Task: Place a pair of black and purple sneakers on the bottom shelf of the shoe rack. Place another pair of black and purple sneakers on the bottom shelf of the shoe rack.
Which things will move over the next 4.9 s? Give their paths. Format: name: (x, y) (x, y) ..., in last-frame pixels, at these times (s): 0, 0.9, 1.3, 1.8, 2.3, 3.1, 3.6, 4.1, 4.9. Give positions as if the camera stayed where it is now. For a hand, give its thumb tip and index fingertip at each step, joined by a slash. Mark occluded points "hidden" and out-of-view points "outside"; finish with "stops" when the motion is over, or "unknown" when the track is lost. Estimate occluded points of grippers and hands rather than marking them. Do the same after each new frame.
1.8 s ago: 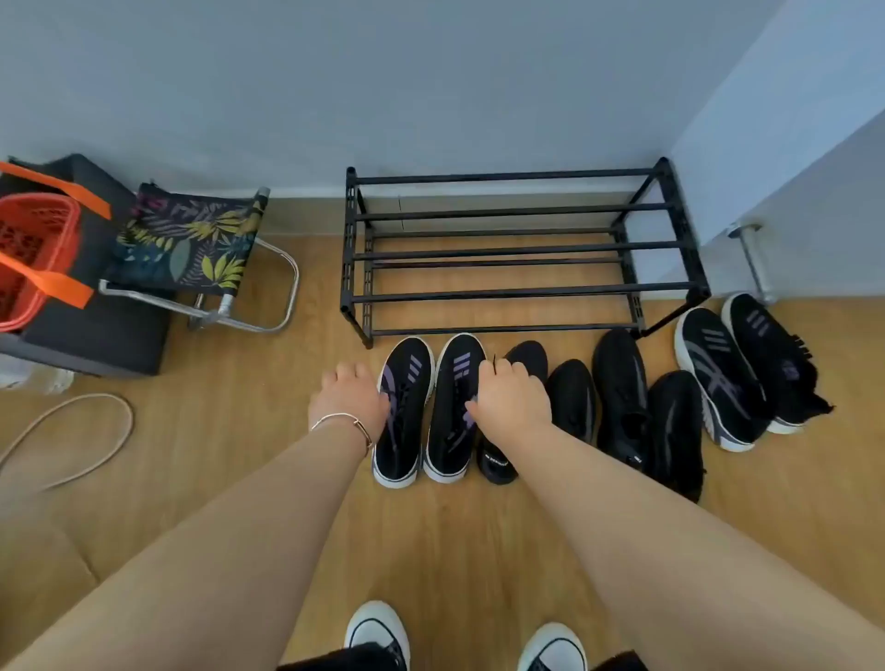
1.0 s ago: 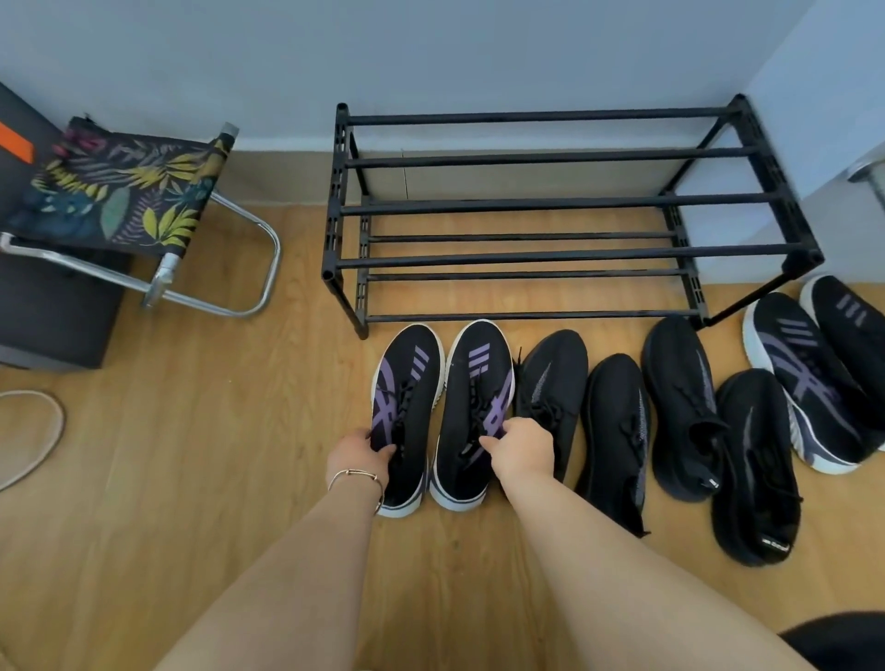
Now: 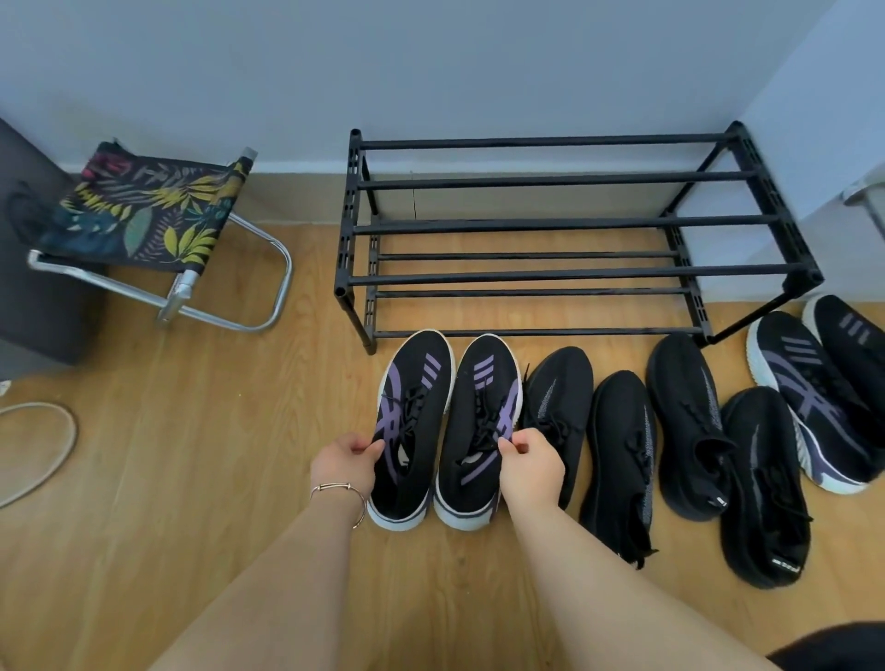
black and purple sneaker: (411, 429) (435, 343) (433, 295) (428, 273) (417, 278) (411, 274) stops
black and purple sneaker: (478, 430) (514, 331) (501, 296) (489, 275) (477, 277) stops
left hand: (379, 441)/(378, 452) (400, 352)/(399, 361) (405, 305)/(403, 310) (403, 279)/(406, 283) (394, 283)/(391, 292) (441, 294)/(415, 262) (529, 342)/(499, 293) (663, 350)/(622, 289) outside/(870, 329)
right hand: (508, 439)/(507, 447) (551, 329)/(550, 330) (534, 299)/(530, 298) (514, 278)/(513, 277) (506, 276)/(501, 272) (504, 297)/(515, 259) (572, 354)/(586, 305) (743, 369)/(762, 315) outside

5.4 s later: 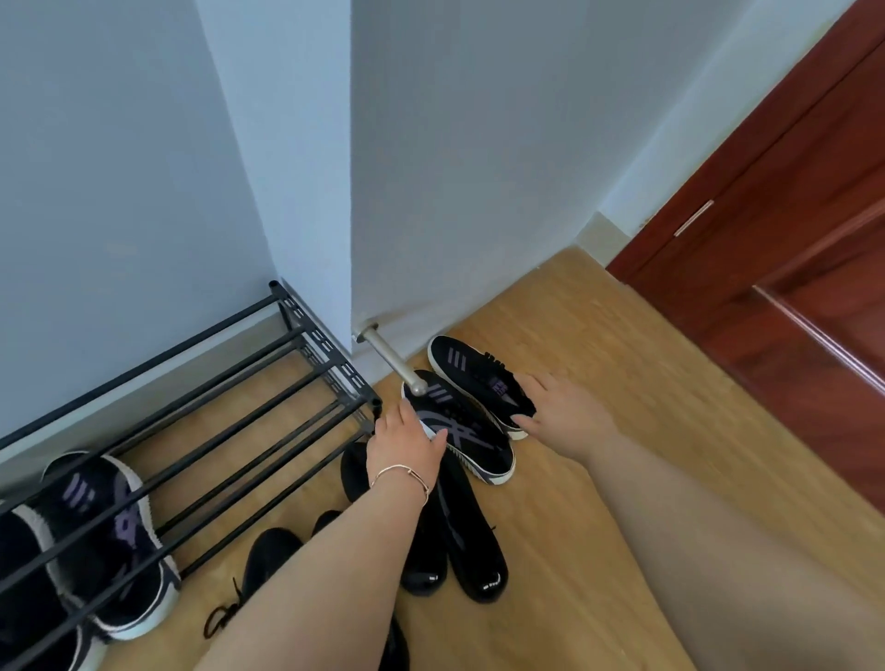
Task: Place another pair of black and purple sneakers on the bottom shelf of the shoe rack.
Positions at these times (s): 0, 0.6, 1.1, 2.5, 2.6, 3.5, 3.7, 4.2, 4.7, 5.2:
black and purple sneaker: (460, 427) (460, 427) (459, 428) (453, 443) (452, 454) (362, 575) (338, 586) (294, 571) (232, 506) (215, 479)
black and purple sneaker: (480, 383) (480, 383) (480, 388) (498, 407) (498, 419) (421, 520) (397, 525) (358, 514) (298, 459) (277, 437)
left hand: (444, 426)/(404, 398) (471, 431)/(435, 431) (466, 427)/(432, 442) (441, 453)/(438, 469) (438, 465)/(433, 481) (343, 607)/(339, 631) (317, 618)/(314, 642) (265, 607)/(268, 625) (198, 534)/(205, 548) (176, 499)/(179, 506)
right hand: (513, 409)/(516, 368) (513, 392)/(526, 364) (494, 381)/(501, 380) (525, 404)/(521, 405) (526, 416)/(522, 418) (451, 515)/(444, 513) (426, 515)/(420, 515) (386, 498)/(381, 499) (326, 444)/(322, 442) (299, 415)/(302, 417)

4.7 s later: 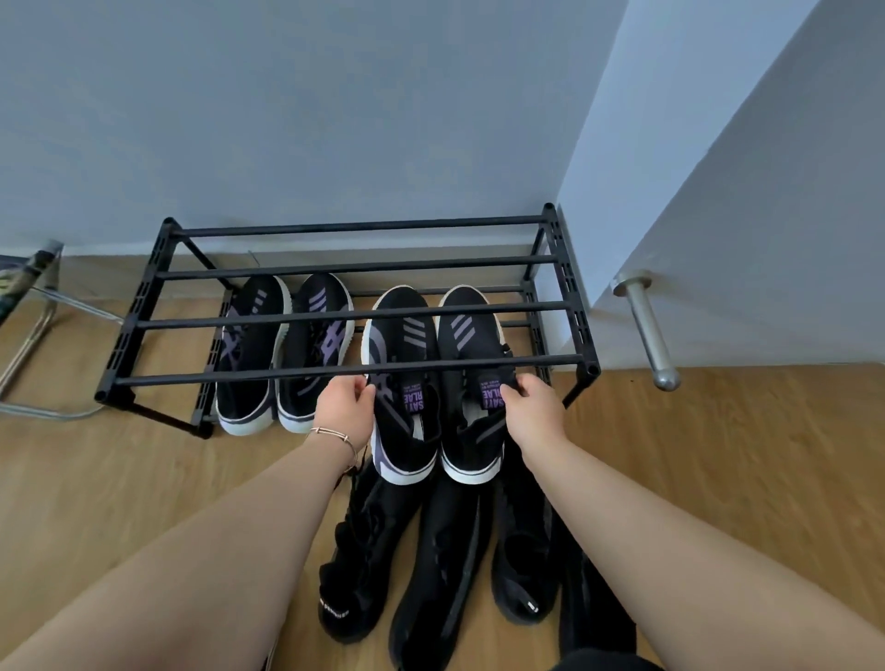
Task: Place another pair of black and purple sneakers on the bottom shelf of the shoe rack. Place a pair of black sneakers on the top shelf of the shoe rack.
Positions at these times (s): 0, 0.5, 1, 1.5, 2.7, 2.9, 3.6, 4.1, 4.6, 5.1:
black and purple sneaker: (401, 383) (397, 350) (396, 346) (379, 354) stops
black and purple sneaker: (473, 383) (466, 357) (460, 354) (462, 336) stops
black knit sneaker: (365, 544) (365, 544) (365, 544) (365, 544) (365, 544) (375, 538) (366, 539) (345, 555) (300, 579) (221, 536)
black knit sneaker: (441, 567) (441, 567) (441, 567) (441, 567) (441, 567) (444, 556) (437, 551) (425, 553) (407, 552) (366, 504)
left hand: (368, 384)/(365, 400) (368, 349)/(366, 357) (373, 360)/(369, 345) (378, 385)/(376, 353) (360, 547)/(330, 529) (368, 550)/(345, 543) (357, 568)/(338, 549) (338, 584)/(319, 566) (307, 629)/(287, 601) (242, 589)/(224, 555)
right hand: (507, 385)/(503, 382) (495, 345)/(495, 352) (481, 346)/(484, 350) (463, 369)/(479, 349) (430, 560)/(472, 547) (433, 565)/(455, 554) (431, 562)/(465, 552) (429, 579)/(453, 545) (432, 584)/(446, 531) (391, 545)/(413, 485)

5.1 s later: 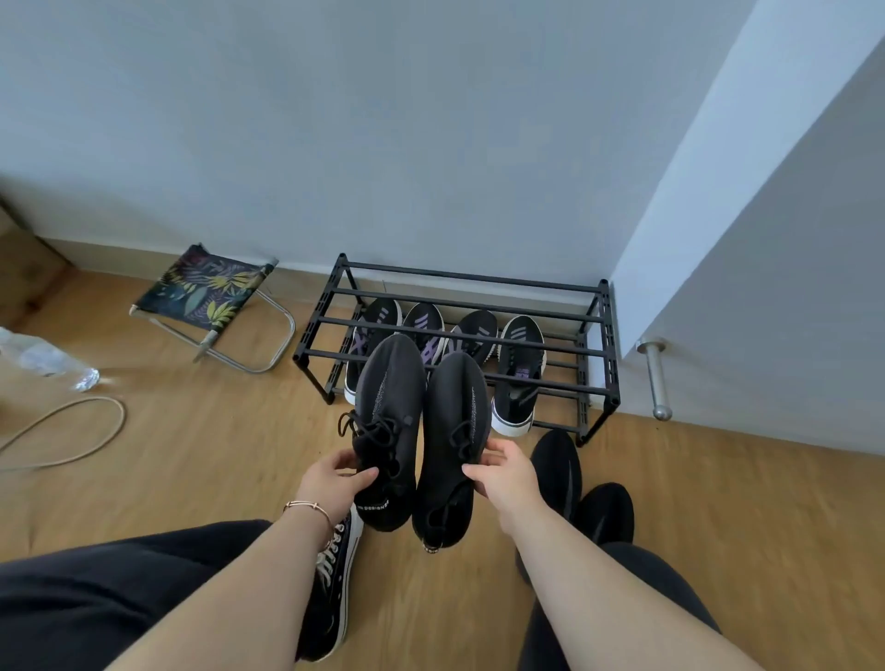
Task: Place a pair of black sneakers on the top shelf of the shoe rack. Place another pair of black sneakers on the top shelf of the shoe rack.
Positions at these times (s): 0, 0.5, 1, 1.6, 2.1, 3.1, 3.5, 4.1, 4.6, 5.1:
black knit sneaker: (387, 432) (374, 324) (341, 296) (344, 299) (350, 299) stops
black knit sneaker: (451, 448) (435, 346) (396, 316) (394, 314) (398, 314) (397, 300) stops
black knit sneaker: (555, 477) (555, 477) (555, 477) (555, 477) (555, 477) (555, 477) (555, 477) (555, 477) (555, 477) (560, 506)
black knit sneaker: (604, 516) (604, 516) (604, 516) (604, 516) (604, 516) (604, 516) (604, 516) (604, 516) (604, 516) (605, 564)
left hand: (377, 476)/(365, 459) (364, 355)/(353, 344) (331, 314)/(321, 311) (331, 310)/(329, 313) (333, 311)/(336, 312) (365, 287)/(343, 268) (445, 312)/(425, 273) (512, 414)/(498, 378) (556, 479)/(526, 457) (538, 503)/(525, 492)
right hand: (463, 474)/(480, 446) (440, 363)/(457, 346) (400, 319)/(404, 317) (404, 308)/(407, 315) (411, 309)/(413, 318) (422, 294)/(446, 271) (468, 315)/(497, 279) (567, 435)/(578, 397) (627, 522)/(652, 497) (613, 552)/(626, 553)

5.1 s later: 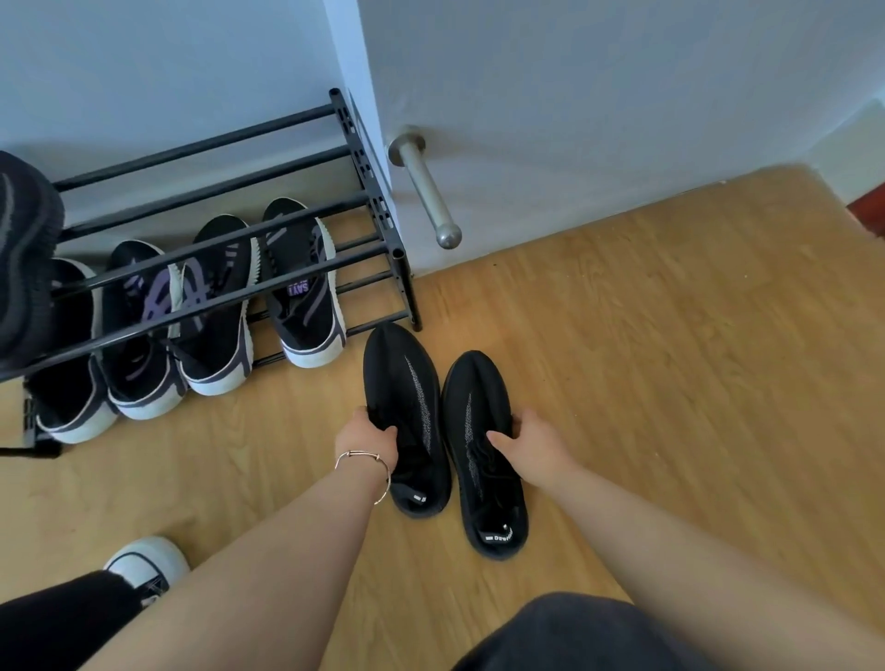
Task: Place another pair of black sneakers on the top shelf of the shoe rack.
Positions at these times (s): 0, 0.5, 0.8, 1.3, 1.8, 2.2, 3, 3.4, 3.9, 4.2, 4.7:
black knit sneaker: (407, 419) (403, 418) (389, 416) (341, 420) (168, 337) (71, 251) (121, 222) (143, 227) (151, 211) (158, 213) (140, 205)
black knit sneaker: (484, 454) (483, 455) (483, 453) (469, 451) (292, 384) (143, 257) (163, 182) (185, 187) (181, 162) (181, 161) (142, 139)
left hand: (390, 426)/(374, 420) (374, 430)/(378, 415) (359, 432)/(365, 415) (303, 439)/(310, 418) (126, 365)/(112, 331) (14, 279)/(19, 238) (78, 232)/(87, 209) (100, 235)/(111, 215) (108, 213)/(122, 204) (115, 215)/(126, 211) (94, 194)/(93, 192)
right hand: (492, 431)/(509, 421) (520, 429)/(515, 434) (519, 414)/(524, 421) (512, 381)/(524, 391) (402, 295)/(409, 303) (315, 205)/(316, 198) (299, 175)/(280, 163) (301, 172)/(287, 169) (296, 145)/(289, 148) (292, 141)/(289, 150) (262, 132)/(258, 139)

